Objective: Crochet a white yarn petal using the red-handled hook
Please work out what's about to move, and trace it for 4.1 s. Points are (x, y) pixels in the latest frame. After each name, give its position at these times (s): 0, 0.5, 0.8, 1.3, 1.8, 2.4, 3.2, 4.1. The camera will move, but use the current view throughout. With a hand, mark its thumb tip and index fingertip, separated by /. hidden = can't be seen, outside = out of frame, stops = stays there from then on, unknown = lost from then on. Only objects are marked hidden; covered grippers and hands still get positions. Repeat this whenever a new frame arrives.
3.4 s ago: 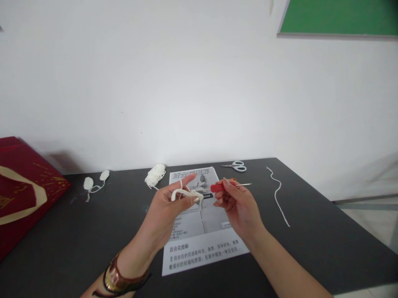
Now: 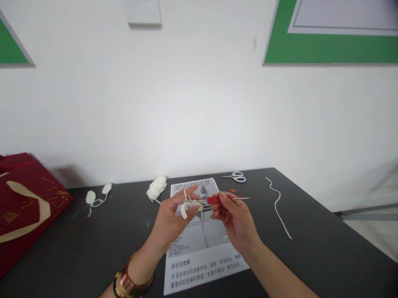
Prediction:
red-handled crochet hook: (217, 199) (216, 200) (212, 217) (223, 212) (227, 212) (229, 211) (215, 200) (209, 217)
white crocheted yarn petal in progress: (190, 205) (194, 205) (194, 202) (187, 212) (184, 212) (181, 220) (194, 207) (192, 203)
left hand: (199, 205)/(198, 186) (197, 204)/(190, 183) (194, 200)/(186, 182) (192, 214)/(197, 188) (185, 213)/(191, 187) (184, 226)/(196, 200) (198, 206)/(197, 187) (195, 200)/(191, 184)
right hand: (222, 192)/(216, 196) (221, 193)/(215, 195) (211, 223)/(202, 212) (220, 212)/(214, 211) (224, 213)/(219, 210) (231, 211)/(224, 210) (219, 195)/(215, 196) (211, 225)/(202, 216)

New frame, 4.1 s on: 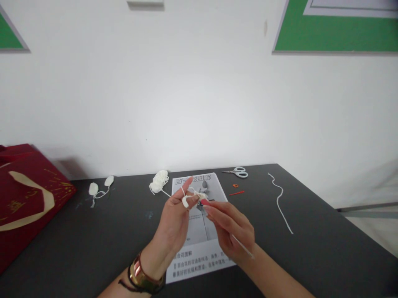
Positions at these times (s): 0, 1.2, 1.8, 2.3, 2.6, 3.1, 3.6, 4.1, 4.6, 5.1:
red-handled crochet hook: (213, 210) (233, 200) (219, 194) (218, 195) (217, 195) (218, 194) (222, 193) (214, 207) (212, 210) (221, 200)
white crocheted yarn petal in progress: (195, 196) (184, 210) (198, 204) (199, 203) (195, 203) (196, 201) (197, 198) (195, 199) (194, 196) (197, 189)
left hand: (198, 194)/(193, 177) (191, 214)/(199, 193) (203, 204)/(205, 186) (202, 199)/(206, 193) (202, 199)/(203, 186) (205, 197)/(200, 181) (192, 188)/(198, 177) (191, 191)/(195, 179) (193, 195)/(184, 176) (195, 189)/(193, 177)
right hand: (214, 219)/(206, 210) (235, 198)/(228, 199) (222, 189)/(218, 190) (222, 188)/(217, 192) (222, 188)/(216, 193) (222, 188)/(217, 191) (228, 188)/(222, 190) (216, 217)/(207, 208) (215, 219)/(207, 210) (218, 201)/(213, 194)

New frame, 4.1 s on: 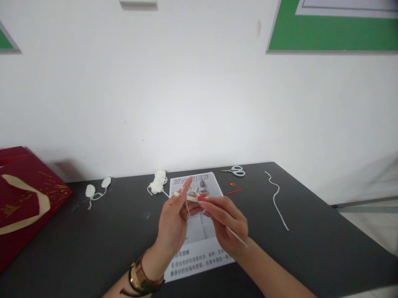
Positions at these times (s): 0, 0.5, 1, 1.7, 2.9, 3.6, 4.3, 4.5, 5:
red-handled crochet hook: (210, 206) (208, 209) (217, 199) (214, 191) (221, 201) (227, 205) (220, 222) (212, 226) (204, 221)
white crocheted yarn petal in progress: (191, 198) (190, 196) (194, 188) (195, 195) (196, 227) (195, 228) (193, 214) (192, 203) (188, 194)
left hand: (187, 191)/(191, 178) (189, 194)/(180, 176) (191, 188)/(189, 176) (194, 196)/(192, 176) (193, 227)/(202, 214) (194, 229)/(199, 230) (192, 217)/(200, 209) (193, 205)/(194, 189) (186, 195)/(184, 180)
right hand: (212, 215)/(202, 206) (211, 217)/(202, 208) (213, 200)/(209, 193) (218, 188)/(213, 187) (225, 190)/(222, 198) (227, 200)/(222, 209) (213, 223)/(207, 225) (209, 227)/(201, 225) (201, 228)/(194, 220)

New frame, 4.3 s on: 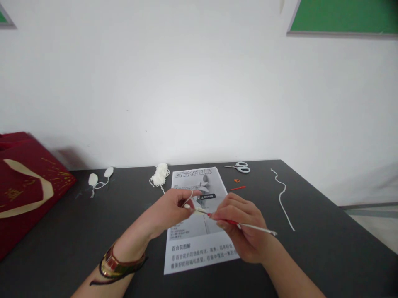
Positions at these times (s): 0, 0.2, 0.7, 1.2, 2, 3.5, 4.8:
red-handled crochet hook: (226, 220) (218, 223) (208, 217) (220, 209) (220, 207) (215, 203) (242, 202)
white crocheted yarn petal in progress: (196, 209) (195, 197) (191, 188) (199, 192) (204, 196) (201, 191) (199, 194)
left hand: (195, 212)/(203, 204) (196, 200)/(198, 183) (189, 189)/(187, 174) (201, 197)/(203, 182) (189, 194)/(191, 164) (198, 191)/(193, 169) (198, 193)/(181, 162)
right hand: (219, 221)/(212, 222) (214, 225)/(205, 222) (205, 224)/(197, 215) (216, 206)/(207, 200) (215, 209)/(208, 202) (219, 209)/(211, 204) (235, 202)/(230, 201)

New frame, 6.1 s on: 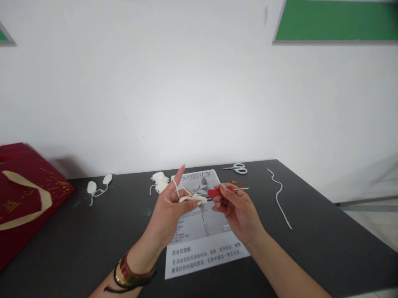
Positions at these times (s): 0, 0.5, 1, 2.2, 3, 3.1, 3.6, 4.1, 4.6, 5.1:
red-handled crochet hook: (217, 193) (223, 191) (224, 192) (225, 193) (219, 192) (219, 193) (217, 193) (216, 193) (215, 193) (211, 207)
left hand: (200, 200)/(182, 168) (196, 198)/(186, 166) (192, 199)/(185, 166) (190, 193)/(184, 166) (196, 199)/(184, 165) (197, 200)/(183, 165) (196, 198)/(190, 168) (197, 195)/(181, 166) (198, 195)/(173, 171) (196, 196)/(188, 170)
right hand: (222, 185)/(218, 188) (226, 184)/(224, 187) (229, 183)/(225, 188) (229, 184)/(226, 189) (222, 185)/(219, 189) (221, 185)/(219, 189) (221, 185)/(217, 190) (221, 186)/(217, 188) (220, 187)/(215, 189) (215, 215)/(206, 209)

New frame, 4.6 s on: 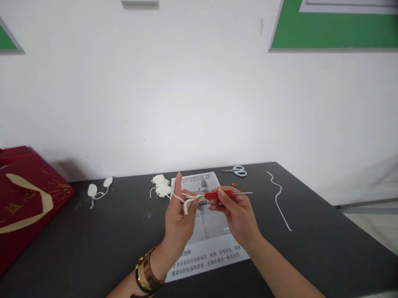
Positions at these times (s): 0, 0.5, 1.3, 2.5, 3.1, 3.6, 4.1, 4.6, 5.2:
red-handled crochet hook: (215, 195) (212, 209) (228, 200) (216, 194) (210, 210) (228, 199) (228, 202) (215, 195) (212, 195)
white crocheted yarn petal in progress: (193, 199) (193, 197) (186, 204) (191, 202) (191, 199) (184, 207) (181, 214) (185, 207) (191, 205)
left hand: (199, 197)/(174, 174) (196, 198)/(188, 172) (189, 204)/(181, 167) (195, 201)/(190, 171) (192, 199)/(194, 178) (187, 207)/(191, 176) (183, 217)/(196, 186) (191, 207)/(197, 189) (194, 206)/(200, 188)
right hand: (220, 190)/(215, 191) (215, 216)/(207, 210) (228, 201)/(222, 200) (220, 188)/(217, 189) (214, 217)/(206, 210) (228, 199)/(223, 198) (232, 199)/(225, 201) (218, 189)/(214, 190) (217, 190)/(212, 191)

